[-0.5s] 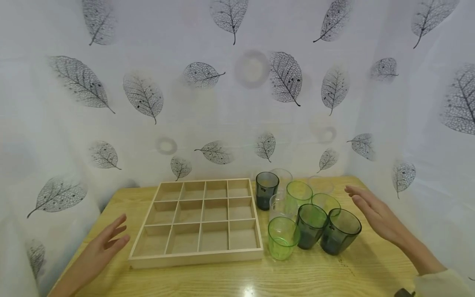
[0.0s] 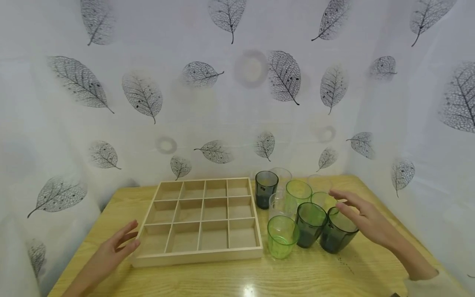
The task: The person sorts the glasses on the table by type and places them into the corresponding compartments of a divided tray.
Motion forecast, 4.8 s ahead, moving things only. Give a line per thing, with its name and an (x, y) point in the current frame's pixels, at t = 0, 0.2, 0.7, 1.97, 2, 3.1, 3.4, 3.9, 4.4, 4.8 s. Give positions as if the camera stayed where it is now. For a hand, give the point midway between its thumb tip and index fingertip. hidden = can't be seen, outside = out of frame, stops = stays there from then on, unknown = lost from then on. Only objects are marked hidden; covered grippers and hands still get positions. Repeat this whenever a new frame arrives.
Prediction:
dark gray glass: (338, 230) (338, 230) (339, 229) (345, 240) (345, 241) (294, 268) (273, 265) (243, 248) (222, 224) (213, 206)
right hand: (333, 198) (335, 206) (339, 219) (344, 230) (344, 230) (290, 261) (269, 257) (238, 238) (215, 213) (208, 193)

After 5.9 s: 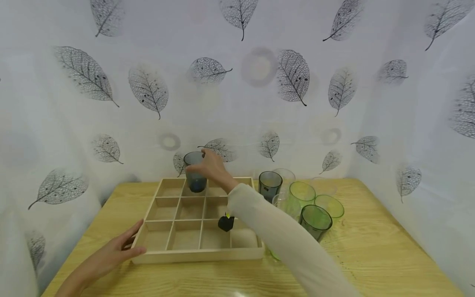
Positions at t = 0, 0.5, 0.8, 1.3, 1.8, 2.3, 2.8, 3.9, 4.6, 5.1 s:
right hand: (193, 159) (191, 165) (190, 171) (199, 166) (212, 168) (241, 186) (275, 199) (336, 215) (318, 219) (316, 220)

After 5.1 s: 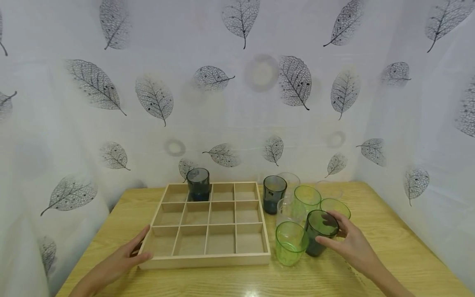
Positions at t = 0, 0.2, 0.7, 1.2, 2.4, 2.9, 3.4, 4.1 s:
dark gray glass: (321, 233) (322, 236) (326, 254) (316, 271) (243, 271) (233, 248) (234, 214) (232, 188)
right hand: (322, 224) (323, 226) (327, 242) (317, 257) (242, 262) (231, 234) (232, 200) (232, 175)

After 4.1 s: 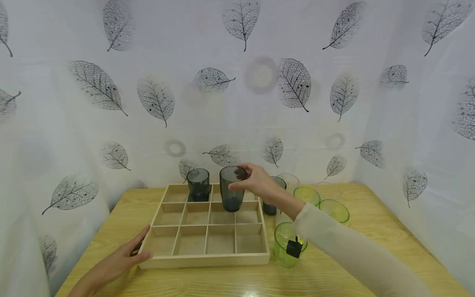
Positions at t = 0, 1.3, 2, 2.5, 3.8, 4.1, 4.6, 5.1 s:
dark gray glass: (232, 188) (223, 178) (222, 184) stops
right hand: (232, 175) (223, 167) (224, 175) (233, 171) (288, 194) (289, 191) (284, 186) (275, 187)

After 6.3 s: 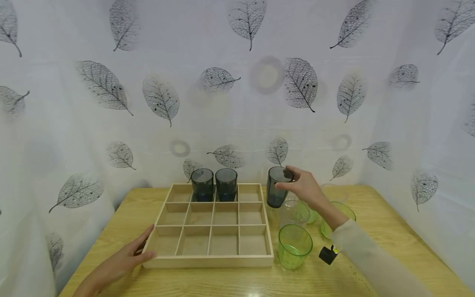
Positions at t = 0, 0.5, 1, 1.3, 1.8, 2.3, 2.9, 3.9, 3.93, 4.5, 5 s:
dark gray glass: (278, 187) (270, 183) (259, 179) (255, 178) (252, 180) (250, 185) stops
right hand: (281, 175) (272, 171) (261, 166) (256, 165) (253, 168) (251, 176) (257, 173) (279, 196) (279, 197) (293, 211) (307, 221)

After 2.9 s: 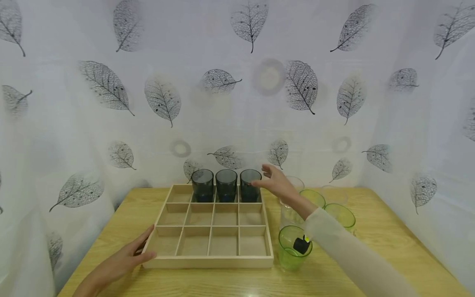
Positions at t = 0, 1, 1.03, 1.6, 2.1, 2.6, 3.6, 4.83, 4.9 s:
light green glass: (294, 247) (294, 247) (294, 247) (294, 247) (294, 247) (294, 247) (294, 248) (288, 238) (287, 237)
right hand: (257, 174) (279, 197) (279, 198) (293, 212) (307, 222) (306, 234) (298, 242) (291, 229) (289, 227)

